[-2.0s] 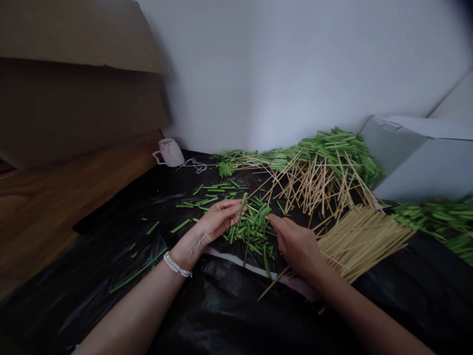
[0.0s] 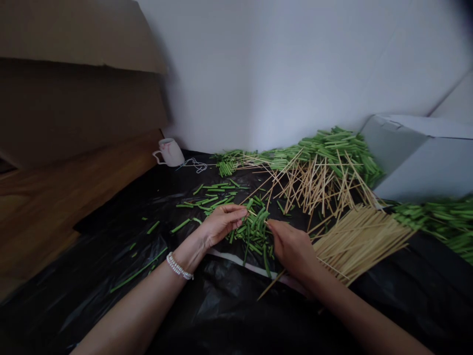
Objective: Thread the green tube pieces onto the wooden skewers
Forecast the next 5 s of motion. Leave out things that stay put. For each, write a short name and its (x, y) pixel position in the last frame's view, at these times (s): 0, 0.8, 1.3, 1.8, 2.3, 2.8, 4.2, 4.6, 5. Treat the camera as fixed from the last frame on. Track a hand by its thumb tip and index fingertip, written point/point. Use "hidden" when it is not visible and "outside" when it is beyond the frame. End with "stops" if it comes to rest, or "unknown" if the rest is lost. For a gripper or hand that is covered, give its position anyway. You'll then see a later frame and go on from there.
green tube piece: hidden hidden (218, 202) (223, 194) (241, 199) (244, 202) hidden hidden hidden
green tube piece: hidden hidden hidden hidden hidden hidden hidden (223, 205) (228, 196)
left hand: (248, 212)/(247, 210) (236, 201)/(236, 201) (218, 205)/(220, 205) (220, 197)/(224, 194) (242, 205)/(242, 200) (244, 208)/(244, 203) (223, 199)/(223, 198) (221, 207)/(223, 207) (226, 201)/(228, 198)
right hand: (275, 231)/(264, 226) (276, 226)/(267, 220) (275, 226)/(267, 221) (274, 225)/(267, 221) stops

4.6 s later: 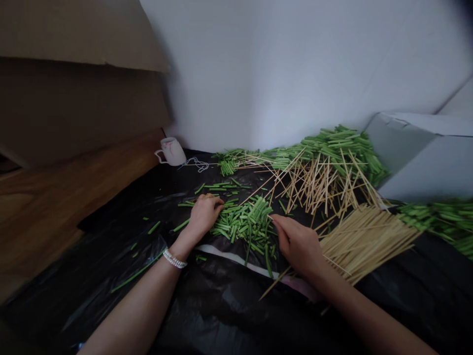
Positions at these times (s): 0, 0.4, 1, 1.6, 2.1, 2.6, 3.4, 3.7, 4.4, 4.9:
green tube piece: (225, 204) (229, 196) (242, 202) (245, 203) (247, 203) (249, 204) hidden hidden hidden hidden
green tube piece: hidden hidden hidden hidden hidden hidden (210, 198) (223, 189) (245, 205) (245, 205)
left hand: (223, 206)/(225, 206) (228, 201)/(230, 197) (243, 204)/(245, 202) (245, 207)/(247, 206) (246, 208)/(247, 207) (248, 209)/(248, 209) (211, 201)/(213, 201) (224, 195)/(224, 191) (245, 207)/(246, 203) (245, 209)/(245, 204)

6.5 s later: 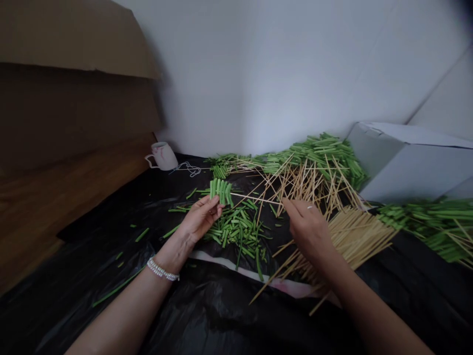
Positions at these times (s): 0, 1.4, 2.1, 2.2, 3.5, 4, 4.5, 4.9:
wooden skewer with green pieces: (255, 199) (330, 171) stops
bare wooden skewer: hidden hidden (284, 247) (284, 247) (287, 235) (284, 229) (283, 241) (283, 238)
left hand: (221, 199)/(217, 200) (225, 203)/(229, 200) (226, 204)/(230, 201) (226, 205)/(230, 201) (227, 205)/(231, 202) (225, 202)/(229, 201) (227, 209)/(230, 206) (202, 204)/(196, 194)
right hand: (292, 214)/(280, 201) (321, 191)/(332, 187) (297, 234)/(291, 237) (301, 235)/(292, 240) (295, 237)/(286, 237) (272, 238)/(256, 233) (271, 251)/(255, 243) (266, 247)/(249, 235)

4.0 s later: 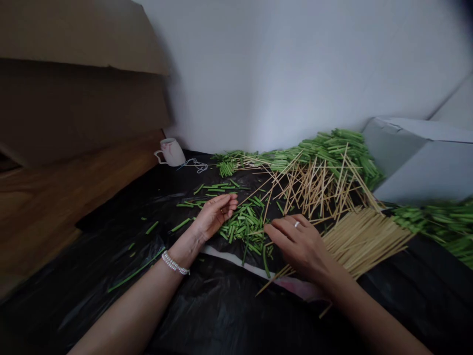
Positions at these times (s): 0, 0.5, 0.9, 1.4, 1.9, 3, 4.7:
bare wooden skewer: (292, 227) (291, 238) (291, 236) (300, 231) (303, 230) (305, 230) (318, 223)
loose green tube pieces: (209, 194) (209, 194) (207, 195) (217, 195) (226, 196) (219, 209) (229, 210)
left hand: (232, 198)/(236, 197) (233, 205)/(236, 203) (209, 199)/(203, 190) (213, 186)/(216, 187) (230, 191)/(225, 186) (194, 225)/(191, 221) (225, 277)/(224, 267)
right hand: (279, 235)/(263, 230) (278, 248)/(262, 239) (273, 244)/(256, 231) (263, 251)/(250, 241) (263, 251)/(249, 241) (271, 246)/(253, 238) (292, 224)/(275, 210)

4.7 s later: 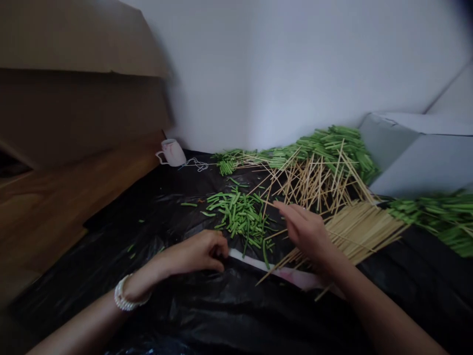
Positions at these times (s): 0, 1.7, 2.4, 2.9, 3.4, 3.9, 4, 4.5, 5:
bare wooden skewer: (314, 216) hidden (329, 212) (314, 222) (349, 261) (352, 274) (351, 274) (356, 271) (362, 272)
bundle of bare wooden skewers: (355, 236) hidden (338, 215) (336, 217) stops
black plastic sheet: (222, 301) (222, 301) (222, 301) (222, 301) (225, 291) (226, 281) (226, 278) (228, 277) (216, 293)
loose green tube pieces: (229, 207) (229, 207) (229, 207) (231, 207) (233, 206) (233, 199) (233, 197) (231, 196) (228, 194)
left hand: (227, 269)/(226, 260) (227, 257)/(221, 260) (226, 257)/(222, 260) (256, 249)/(258, 252) (264, 253)/(270, 251) (243, 232)/(246, 231) (237, 224)/(241, 223) (209, 200)/(216, 198) (149, 234)/(144, 231)

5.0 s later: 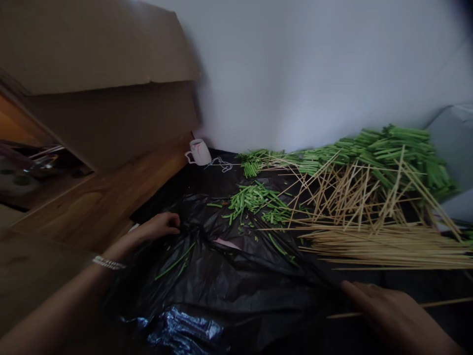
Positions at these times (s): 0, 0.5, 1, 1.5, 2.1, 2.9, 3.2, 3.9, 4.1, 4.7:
bare wooden skewer: (419, 318) (424, 318) (423, 280) (388, 316) (377, 267) hidden hidden hidden hidden hidden
black plastic sheet: (236, 291) (236, 279) (242, 271) (245, 261) (244, 259) (241, 259) (241, 259) (244, 259) (244, 260) (244, 263)
long green tube piece: hidden hidden hidden hidden (277, 239) (275, 233) (274, 226) (286, 176) (271, 145) (267, 200)
bare wooden skewer: hidden hidden hidden hidden hidden (301, 243) (301, 241) (313, 198) (297, 165) (280, 224)
left hand: (180, 231)/(176, 228) (155, 199)/(151, 202) (172, 195)/(167, 192) (291, 273)/(317, 263) (284, 284)/(292, 286) (282, 283)/(291, 287) (281, 284)/(290, 285) (293, 292)/(305, 262) (301, 294)/(311, 262) (260, 202)/(260, 197)

